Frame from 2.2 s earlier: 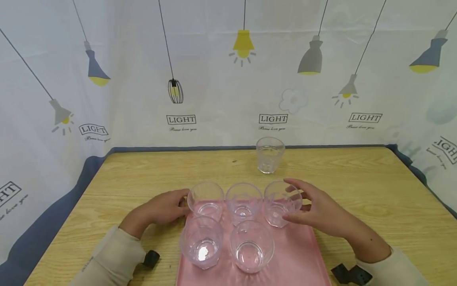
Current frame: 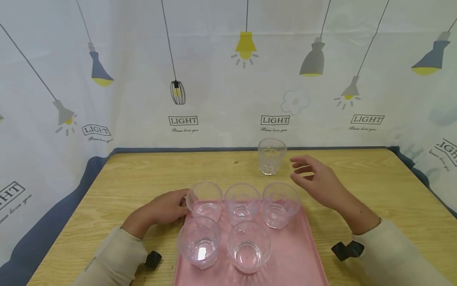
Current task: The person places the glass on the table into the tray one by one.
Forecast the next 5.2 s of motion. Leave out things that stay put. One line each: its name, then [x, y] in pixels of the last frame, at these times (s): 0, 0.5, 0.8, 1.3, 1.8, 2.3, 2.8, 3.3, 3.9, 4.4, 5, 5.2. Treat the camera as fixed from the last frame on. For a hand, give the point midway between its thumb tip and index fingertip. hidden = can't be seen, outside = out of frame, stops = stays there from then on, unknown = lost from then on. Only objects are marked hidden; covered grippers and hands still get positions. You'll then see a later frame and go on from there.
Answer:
right hand: [288, 167] [287, 163] [286, 161] [282, 156] [281, 151] [279, 149] [273, 151] stops

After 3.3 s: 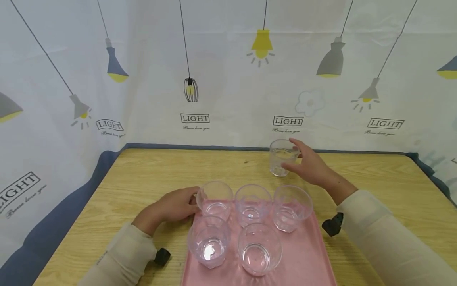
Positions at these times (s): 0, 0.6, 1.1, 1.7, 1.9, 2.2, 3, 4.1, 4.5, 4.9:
clear plastic glass: [283, 157] [284, 159] [284, 159] [283, 160] [284, 161] [287, 159] [302, 157] [318, 173] [319, 191] [318, 211]
right hand: [283, 150] [286, 151] [284, 151] [284, 153] [285, 153] [288, 153] [304, 150] [322, 166] [324, 186] [324, 207]

